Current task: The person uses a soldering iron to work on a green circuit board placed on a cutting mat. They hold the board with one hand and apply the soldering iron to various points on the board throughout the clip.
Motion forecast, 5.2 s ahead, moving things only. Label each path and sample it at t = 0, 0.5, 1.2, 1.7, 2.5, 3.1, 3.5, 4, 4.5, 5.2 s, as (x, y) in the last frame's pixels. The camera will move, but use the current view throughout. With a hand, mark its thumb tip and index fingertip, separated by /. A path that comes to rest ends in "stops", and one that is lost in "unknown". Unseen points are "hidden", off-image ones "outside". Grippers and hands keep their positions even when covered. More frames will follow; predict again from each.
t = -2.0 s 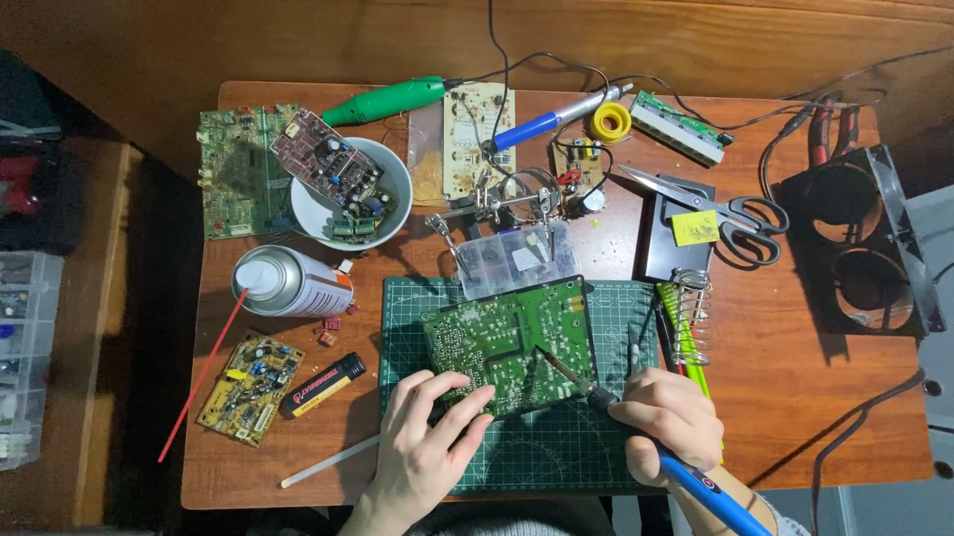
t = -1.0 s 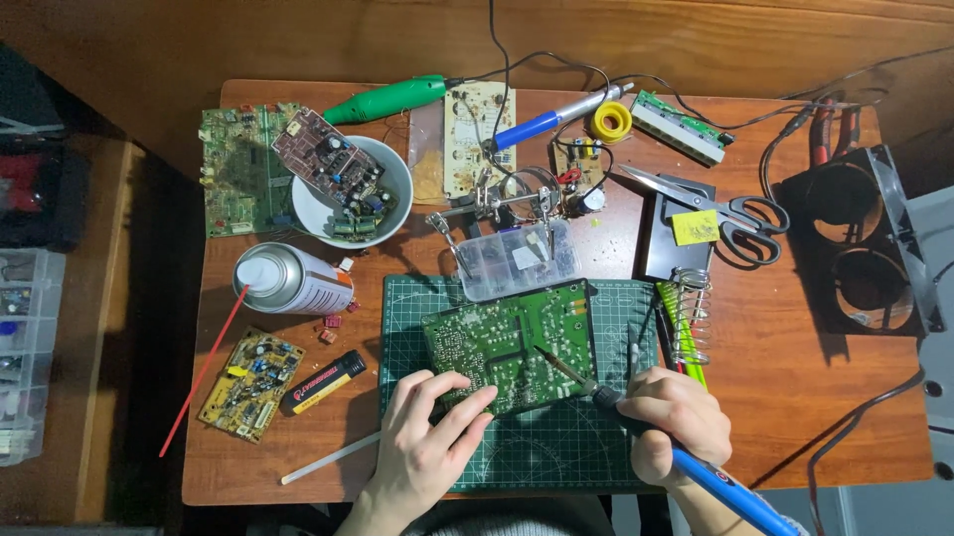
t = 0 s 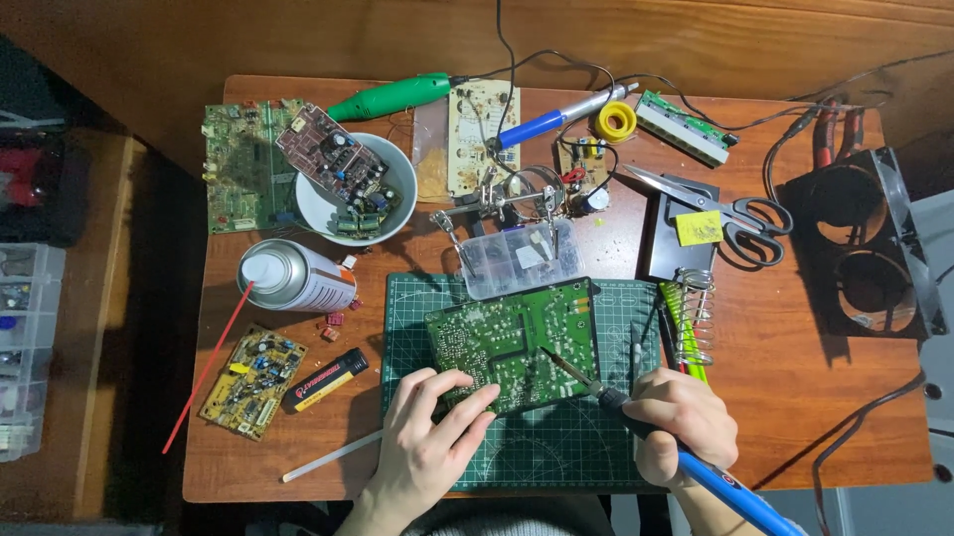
soldering iron with blue handle and black collar: (674, 450) (670, 451) (673, 451) (672, 453) (673, 453) (648, 447) (643, 445) (638, 445) (643, 448) (649, 454)
right hand: (661, 435)/(626, 411) (646, 433)/(619, 411) (656, 435)/(624, 409) (646, 429)/(617, 407) (648, 434)/(621, 409) (610, 454)/(606, 408) (609, 443)/(602, 403) (605, 447)/(595, 406) (610, 448)/(599, 406) (611, 453)/(602, 410)

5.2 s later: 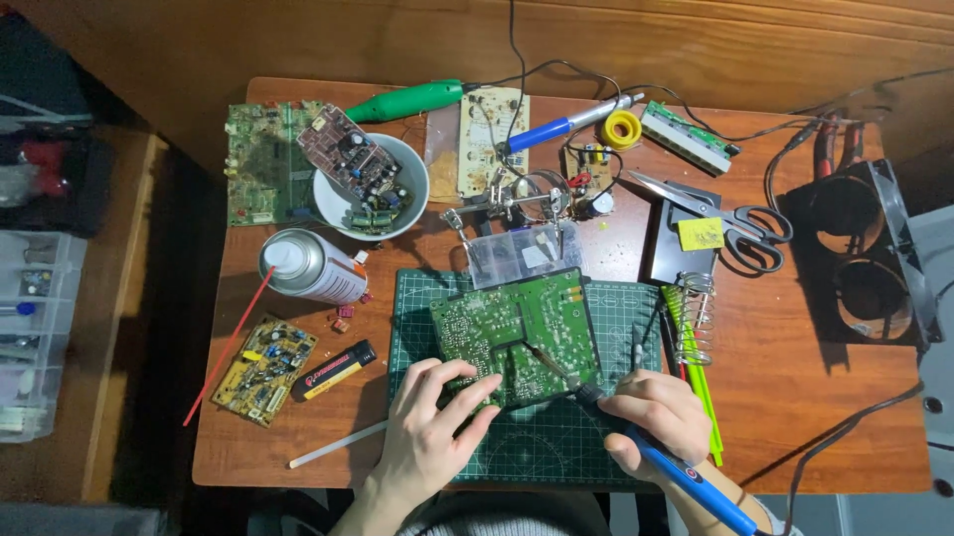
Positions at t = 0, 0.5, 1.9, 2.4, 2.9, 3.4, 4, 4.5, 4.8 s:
soldering iron with blue handle and black collar: (647, 444) (649, 442) (623, 441) (627, 444) (624, 443) (641, 442) (647, 440) stops
right hand: (610, 442)/(603, 403) (614, 426)/(608, 404) (579, 443)/(579, 411) (584, 447)/(584, 412) (583, 447)/(583, 412) (604, 435)/(601, 407) (608, 419)/(602, 407) (603, 413)/(600, 410) (605, 406)/(605, 407)

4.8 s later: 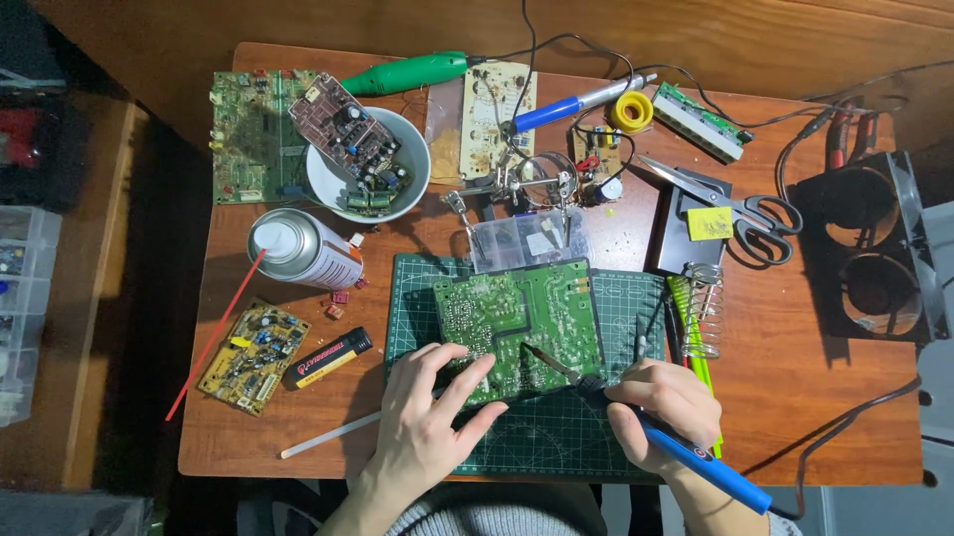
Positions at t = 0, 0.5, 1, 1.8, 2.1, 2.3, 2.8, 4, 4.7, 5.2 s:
soldering iron with blue handle and black collar: (654, 430) (663, 432) (667, 436) (675, 445) (682, 450) (690, 454) (687, 451) (681, 446) (689, 450) (723, 491)
left hand: (504, 401)/(489, 356) (506, 399)/(488, 355) (503, 391)/(466, 344) (506, 398)/(470, 345) (504, 396)/(464, 343) (503, 393)/(464, 343) (501, 394)/(468, 343) stops
right hand: (612, 401)/(610, 401) (642, 404)/(622, 396) (642, 407)/(624, 400) (667, 439)/(633, 412) (681, 449)/(641, 416) (684, 448)/(646, 414) (680, 444)/(642, 413) (654, 430)/(634, 410) (667, 431)/(642, 413) (715, 487)/(679, 445)

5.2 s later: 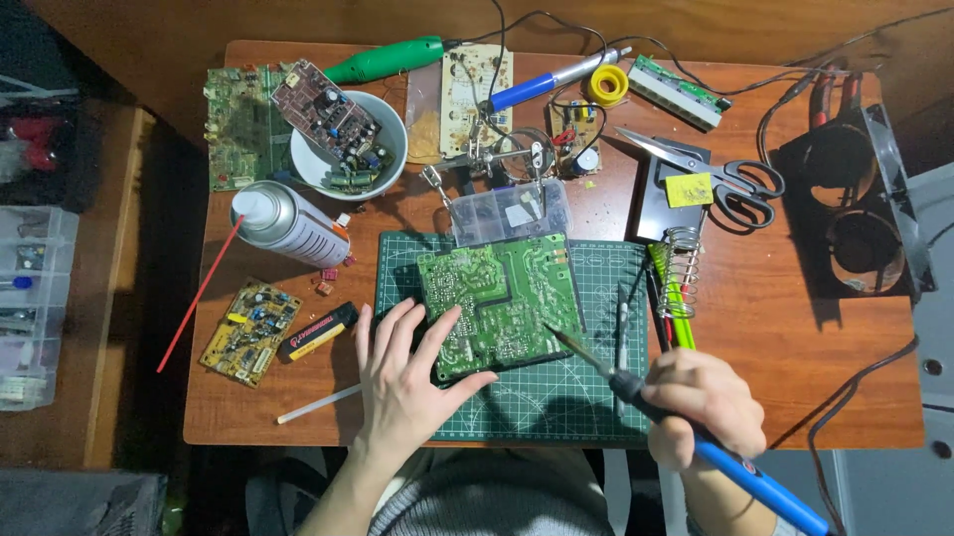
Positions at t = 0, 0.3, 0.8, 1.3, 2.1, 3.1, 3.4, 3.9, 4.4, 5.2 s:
large green circuit board with black frame: (499, 305) (501, 307) (504, 304) (491, 290) stops
soldering iron with blue handle and black collar: (689, 433) (721, 460) (727, 442) (726, 442) (701, 430) (707, 427) stops
left hand: (495, 372)/(455, 311) (486, 370)/(456, 320) (472, 361)/(454, 321) (466, 355)/(440, 308) (468, 350)/(437, 304) (470, 350)/(455, 311) stops
right hand: (677, 427)/(650, 395) (723, 445)/(682, 422) (726, 421)/(686, 406) (714, 414)/(684, 408) (693, 404)/(662, 399) (706, 407)/(677, 395) stops

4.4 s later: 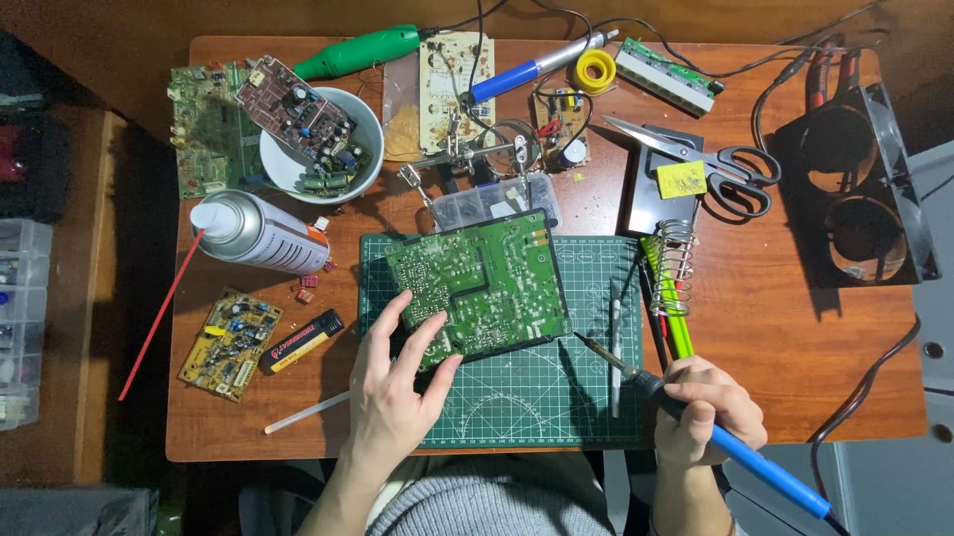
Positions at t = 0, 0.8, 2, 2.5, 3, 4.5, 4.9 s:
right hand: (700, 404)/(673, 394) (703, 403)/(673, 393) (678, 391)/(659, 383) (692, 395)/(668, 388) (695, 396)/(666, 389) (693, 394)/(670, 388) (688, 393)/(668, 384)

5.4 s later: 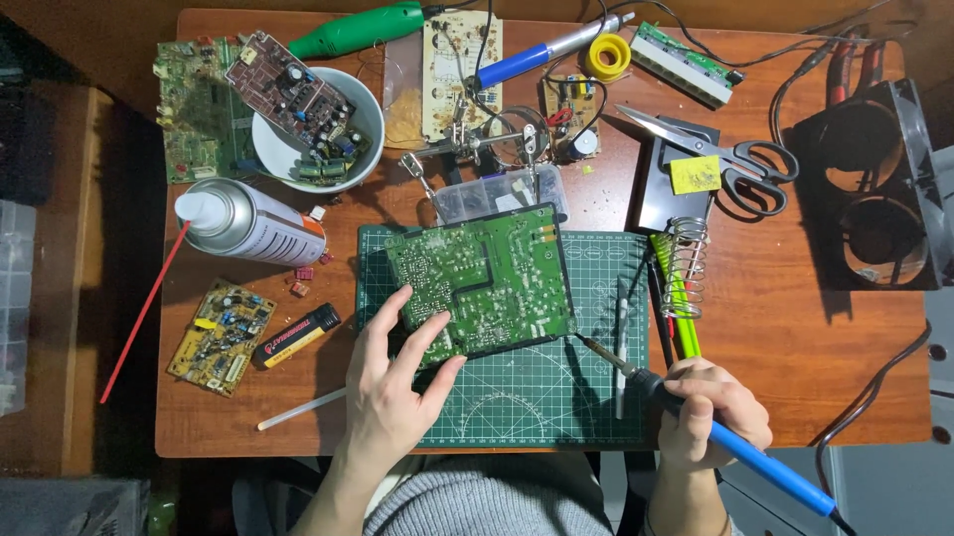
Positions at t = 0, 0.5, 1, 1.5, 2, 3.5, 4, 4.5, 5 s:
right hand: (696, 396)/(675, 387) (694, 399)/(674, 385) (692, 396)/(672, 386) (682, 384)/(665, 384) (681, 385)/(664, 384) (716, 414)/(685, 388) (715, 422)/(681, 390) (708, 423)/(676, 388) (680, 413)/(653, 389)

